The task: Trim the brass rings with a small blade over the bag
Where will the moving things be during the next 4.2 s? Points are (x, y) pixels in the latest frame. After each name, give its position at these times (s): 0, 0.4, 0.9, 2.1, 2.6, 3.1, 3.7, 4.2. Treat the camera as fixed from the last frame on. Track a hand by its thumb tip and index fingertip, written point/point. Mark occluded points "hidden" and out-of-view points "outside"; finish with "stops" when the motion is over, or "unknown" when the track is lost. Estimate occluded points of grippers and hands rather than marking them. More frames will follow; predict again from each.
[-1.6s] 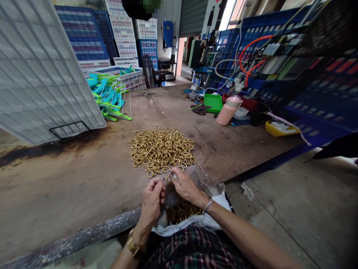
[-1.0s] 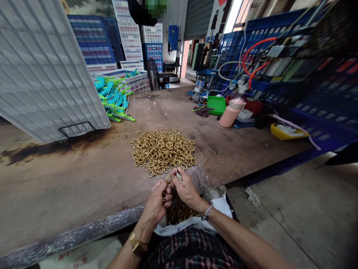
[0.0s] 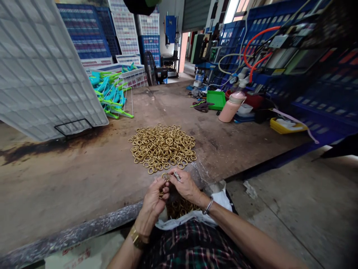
small blade with white handle: (176, 176) (176, 176) (171, 180) (177, 174) (178, 175) (175, 177) (176, 175) (171, 181)
right hand: (168, 175)/(168, 177) (172, 176)/(169, 177) (176, 183)/(169, 180) (171, 173)/(168, 172) (170, 175)/(169, 178) (167, 177)/(166, 179) (171, 174)/(167, 178) (175, 183)/(172, 183)

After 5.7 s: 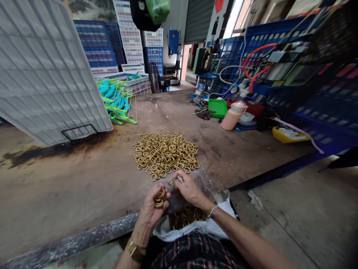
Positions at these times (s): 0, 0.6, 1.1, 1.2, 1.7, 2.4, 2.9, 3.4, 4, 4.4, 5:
small blade with white handle: (180, 179) (179, 183) (179, 184) (177, 187) (174, 190) (189, 171) (188, 170) (185, 177) (179, 183) (180, 182) (178, 190)
bunch of brass rings: (160, 198) (164, 202) (166, 202) (167, 200) (167, 203) (165, 203) (164, 204) hidden hidden hidden (169, 204)
brass ring: (172, 182) (169, 186) (170, 187) (170, 188) (170, 189) hidden hidden hidden hidden hidden hidden
brass ring: hidden hidden hidden hidden hidden hidden hidden (175, 180) (171, 187) stops
left hand: (162, 186)/(162, 187) (168, 186)/(168, 187) (170, 187)/(168, 191) (170, 186)/(168, 191) (170, 187)/(169, 193) (167, 187)/(167, 192) (169, 194)/(167, 194) (172, 186)/(171, 184) (172, 188)/(171, 193) stops
right hand: (176, 180)/(174, 181) (174, 185)/(172, 186) (177, 185)/(174, 187) (178, 189)/(174, 189) (177, 193)/(173, 192) (189, 172)/(190, 169) (190, 171)/(189, 169) (177, 179)/(176, 182) (173, 184)/(173, 189) (172, 184)/(172, 187) (179, 191)/(176, 193)

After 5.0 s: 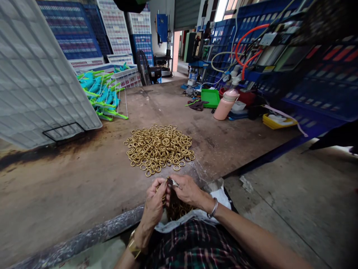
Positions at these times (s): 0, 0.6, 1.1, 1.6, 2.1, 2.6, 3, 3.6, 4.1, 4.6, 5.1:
small blade with white handle: (173, 183) (172, 182) (173, 186) (177, 169) (176, 171) (179, 178) (182, 173) (180, 174) (178, 180) (175, 185) (183, 163)
left hand: (166, 181)/(166, 185) (166, 183)/(166, 190) (168, 187)/(167, 195) (163, 181)/(164, 189) (165, 183)/(164, 185) (172, 183)/(170, 186) (174, 181)/(174, 186) (172, 180)/(173, 185) (172, 180)/(171, 185) (173, 183)/(173, 189) (171, 182)/(169, 188)
right hand: (174, 184)/(171, 186) (176, 187)/(170, 186) (175, 189)/(170, 190) (179, 171)/(177, 168) (183, 172)/(176, 170) (172, 181)/(174, 184) (174, 177)/(177, 183) (173, 178)/(174, 181) (178, 182)/(175, 184) (180, 188)/(174, 185) (185, 164)/(183, 161)

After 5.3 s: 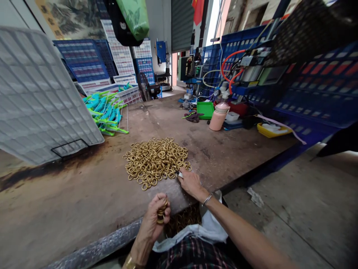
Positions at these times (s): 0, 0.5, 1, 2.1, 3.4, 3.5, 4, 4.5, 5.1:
small blade with white handle: (180, 174) (179, 184) (175, 193) (176, 191) (174, 177) (173, 175) (177, 179) (182, 191) (180, 207)
bunch of brass rings: (162, 213) (159, 209) hidden hidden (166, 241) (166, 241) hidden hidden hidden
brass ring: hidden (174, 187) (167, 192) (168, 197) hidden hidden hidden hidden hidden
brass ring: hidden hidden hidden hidden hidden hidden hidden (173, 194) (172, 209)
left hand: (166, 199)/(164, 199) (162, 194)/(161, 196) (164, 194)/(163, 194) (167, 198)/(168, 203) (171, 221)/(174, 229) (169, 222)/(172, 226) (171, 225)/(170, 225) (174, 226)/(173, 225) (171, 209)/(170, 216)
right hand: (180, 176)/(180, 173) (175, 185)/(175, 185) (171, 194)/(169, 193) (172, 191)/(171, 194) (175, 177)/(174, 173) (175, 176)/(174, 174) (179, 181)/(176, 177) (177, 191)/(173, 189) (174, 208)/(171, 206)

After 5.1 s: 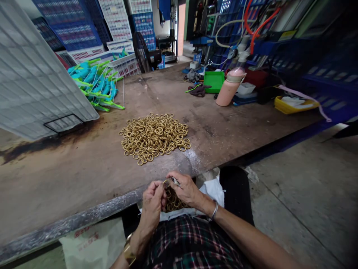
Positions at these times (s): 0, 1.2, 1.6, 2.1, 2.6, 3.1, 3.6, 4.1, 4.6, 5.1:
small blade with white handle: (175, 181) (169, 188) (174, 168) (171, 147) (173, 165) (170, 173) (172, 174) (166, 178) (187, 151) (181, 157)
brass ring: (166, 183) (163, 191) (162, 192) (151, 193) hidden hidden hidden hidden hidden hidden
brass ring: hidden hidden hidden hidden (164, 170) (162, 177) (163, 176) (162, 177) (158, 184) hidden
left hand: (164, 183)/(164, 189) (161, 188)/(163, 197) (161, 194)/(167, 201) (152, 187)/(154, 190) (159, 176)/(159, 173) (163, 181)/(164, 181) (159, 177)/(161, 183) (160, 178)/(161, 184) (157, 179)/(159, 183) (158, 177)/(158, 181)
right hand: (169, 182)/(166, 180) (172, 193)/(166, 191) (177, 172)/(172, 167) (172, 149)/(170, 146) (166, 168)/(166, 167) (163, 174)/(165, 178) (167, 174)/(165, 177) (170, 183)/(165, 179) (186, 154)/(187, 150) (180, 160)/(179, 157)

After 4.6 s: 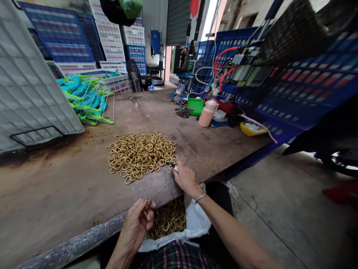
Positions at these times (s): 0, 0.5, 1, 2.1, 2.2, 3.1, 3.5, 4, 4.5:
small blade with white handle: (176, 167) (170, 174) (156, 190) (153, 198) (153, 199) (153, 173) (154, 192) (154, 189) (151, 197)
small bunch of brass rings: hidden (145, 215) hidden hidden hidden (137, 212) hidden hidden hidden
left hand: (147, 198)/(149, 203) (149, 196)/(148, 201) (148, 195)/(148, 202) (146, 196)/(147, 202) (146, 197)/(146, 205) (139, 194)/(139, 198) (143, 192)/(144, 197) (144, 195)/(147, 200) (142, 195)/(144, 200)
right hand: (174, 170)/(176, 166) (169, 176)/(168, 174) (150, 192)/(152, 196) (156, 201)/(152, 200) (157, 199)/(153, 198) (155, 176)/(152, 173) (149, 194)/(147, 195) (146, 191)/(149, 198) (153, 199)/(150, 198)

